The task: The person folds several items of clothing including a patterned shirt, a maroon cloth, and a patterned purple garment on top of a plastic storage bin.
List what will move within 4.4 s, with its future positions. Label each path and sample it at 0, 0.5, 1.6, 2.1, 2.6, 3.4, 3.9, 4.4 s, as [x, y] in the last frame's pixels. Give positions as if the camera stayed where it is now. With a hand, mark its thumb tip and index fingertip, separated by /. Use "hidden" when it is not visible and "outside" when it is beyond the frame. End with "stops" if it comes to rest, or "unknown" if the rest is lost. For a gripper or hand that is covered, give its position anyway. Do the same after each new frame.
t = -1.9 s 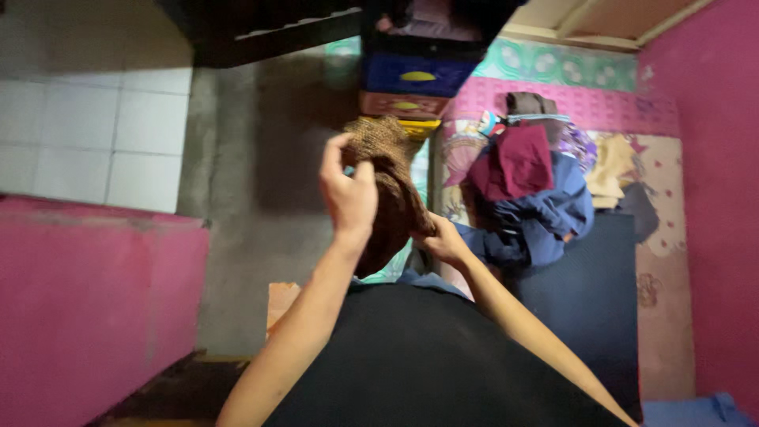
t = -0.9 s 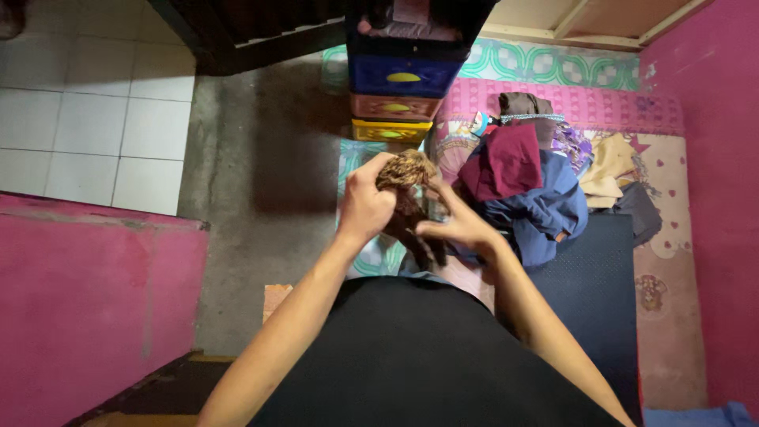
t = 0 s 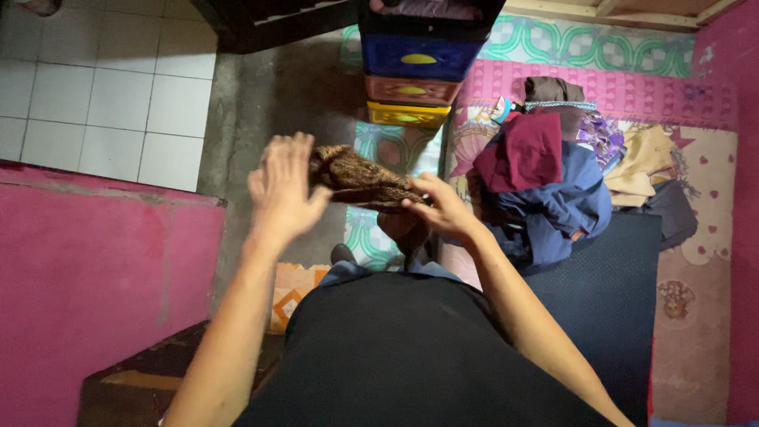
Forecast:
brown and black patterned shirt: [362, 181] [401, 187] [427, 197] [400, 161] [363, 185] [388, 198] [377, 206] [369, 205]
left hand: [327, 191]/[300, 135] [372, 179]/[393, 155] [423, 168]/[433, 159] [368, 124]/[381, 114] [318, 144]/[281, 97] [344, 168]/[356, 149] [365, 203]/[372, 181] [324, 174]/[332, 157]
right hand: [403, 204]/[415, 193] [408, 220]/[404, 185] [434, 233]/[432, 194] [452, 183]/[448, 167] [412, 184]/[405, 174] [446, 207]/[429, 185] [373, 196]/[369, 188] [421, 203]/[425, 191]

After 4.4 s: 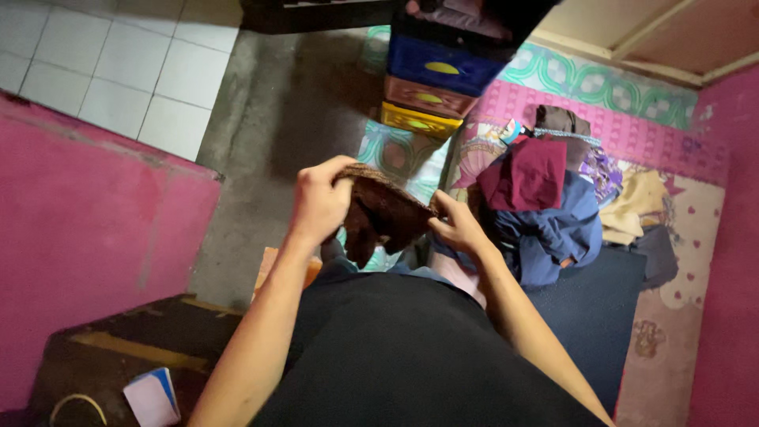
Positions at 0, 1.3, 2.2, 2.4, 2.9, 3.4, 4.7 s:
brown and black patterned shirt: [382, 213] [439, 229] [445, 208] [464, 205] [456, 220] [459, 178] [409, 228]
left hand: [347, 176]/[357, 161] [432, 217]/[446, 210] [445, 213]/[459, 183] [449, 207]/[452, 189] [418, 190]/[406, 178] [399, 217]/[408, 198] [363, 221]/[359, 215]
right hand: [430, 219]/[435, 208] [433, 262]/[447, 219] [454, 216]/[450, 197] [478, 226]/[477, 202] [500, 221]/[505, 214] [506, 232]/[501, 220] [461, 229]/[458, 218]

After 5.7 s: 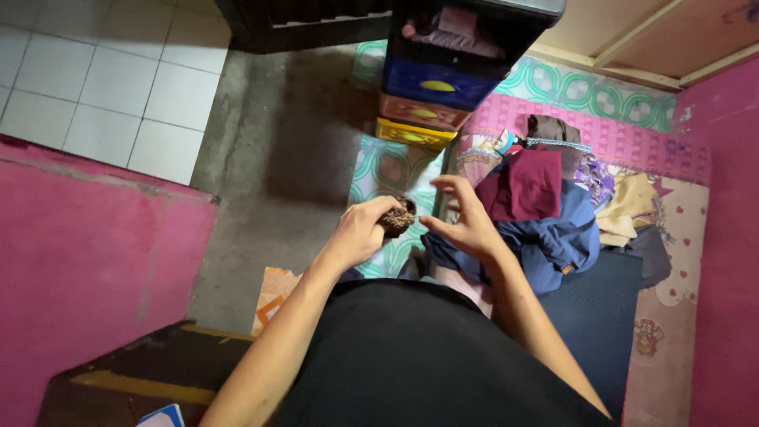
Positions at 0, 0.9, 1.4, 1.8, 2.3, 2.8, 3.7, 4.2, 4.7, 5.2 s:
brown and black patterned shirt: [396, 218] [341, 178] [351, 118] outside outside outside outside outside outside outside
left hand: [379, 222]/[396, 205] [309, 142]/[319, 133] [333, 63]/[330, 68] outside outside outside outside outside outside outside
right hand: [424, 215]/[426, 192] [384, 171]/[386, 161] [385, 115]/[384, 110] outside outside outside outside outside outside outside

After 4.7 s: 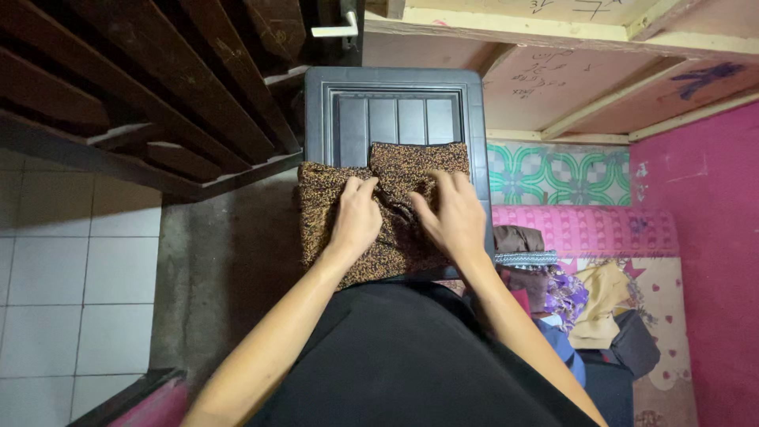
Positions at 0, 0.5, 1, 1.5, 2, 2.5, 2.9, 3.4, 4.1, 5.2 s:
brown and black patterned shirt: [385, 213] [375, 211] [374, 210] [380, 196] [429, 202] [401, 206] [382, 205] [382, 206] [411, 212] [383, 205]
left hand: [371, 199]/[374, 176] [354, 205]/[347, 168] [334, 187]/[334, 156] [393, 197]/[386, 158] [496, 209]/[504, 171] [389, 219]/[374, 184] [371, 226]/[362, 189] [374, 228]/[360, 189] [398, 233]/[387, 194] [367, 220]/[357, 181]
right hand: [412, 195]/[433, 172] [443, 176]/[449, 159] [364, 223]/[373, 180] [439, 191]/[462, 173] [561, 189]/[572, 180] [459, 196]/[466, 167] [411, 206]/[424, 171] [411, 212]/[425, 169] [474, 211]/[483, 199] [399, 228]/[415, 190]

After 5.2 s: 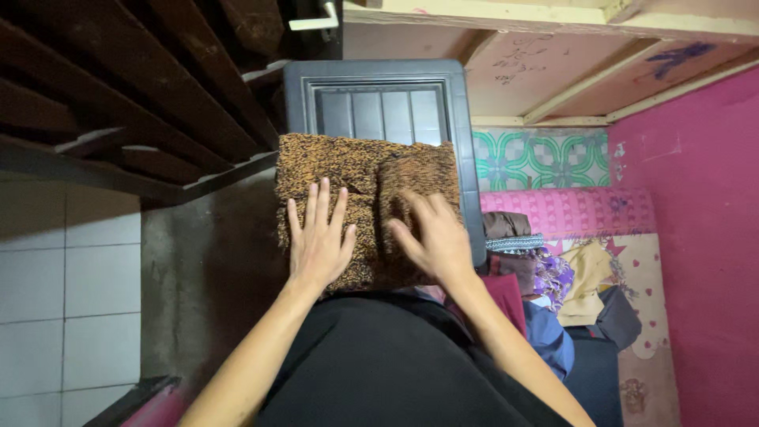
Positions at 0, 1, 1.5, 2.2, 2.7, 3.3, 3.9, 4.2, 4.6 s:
brown and black patterned shirt: [368, 211] [367, 205] [369, 202] [372, 203] [378, 200] [399, 204] [359, 194] [355, 193] [349, 196]
left hand: [353, 227]/[340, 187] [351, 227]/[338, 185] [341, 199]/[336, 159] [358, 225]/[344, 185] [358, 225]/[346, 185] [365, 230]/[354, 189] [323, 224]/[302, 184] [319, 227]/[301, 185] [315, 229]/[302, 188]
right hand: [385, 234]/[400, 195] [395, 200]/[410, 153] [403, 191]/[417, 152] [395, 215]/[412, 174] [444, 209]/[479, 182] [480, 200]/[492, 191] [337, 239]/[344, 200] [345, 204]/[355, 169] [336, 204]/[348, 157]

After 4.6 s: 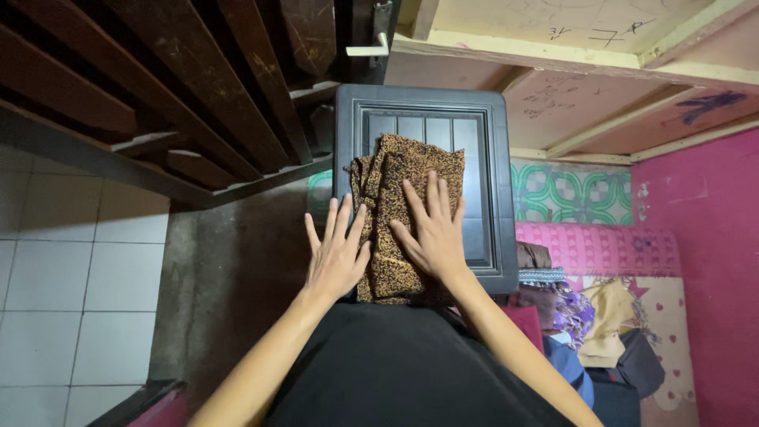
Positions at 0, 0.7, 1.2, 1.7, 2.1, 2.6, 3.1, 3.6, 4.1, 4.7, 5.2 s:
brown and black patterned shirt: [406, 216] [400, 220] [377, 213] [398, 219] [414, 217] [413, 220] [391, 239] [364, 260] [393, 247] [419, 223] [414, 220]
left hand: [369, 245]/[362, 204] [348, 238]/[358, 209] [319, 226]/[328, 206] [385, 228]/[371, 186] [397, 227]/[382, 184] [398, 233]/[387, 189] [378, 263]/[374, 218] [336, 268]/[342, 229] [370, 227]/[379, 194] [405, 264]/[420, 220] [386, 330]/[408, 307]
right hand: [393, 223]/[410, 179] [394, 218]/[408, 180] [338, 235]/[358, 192] [385, 215]/[408, 180] [422, 239]/[449, 204] [415, 238]/[435, 203] [403, 271]/[444, 256] [376, 304]/[422, 277] [376, 259]/[416, 230] [421, 225]/[450, 198] [453, 314]/[478, 295]

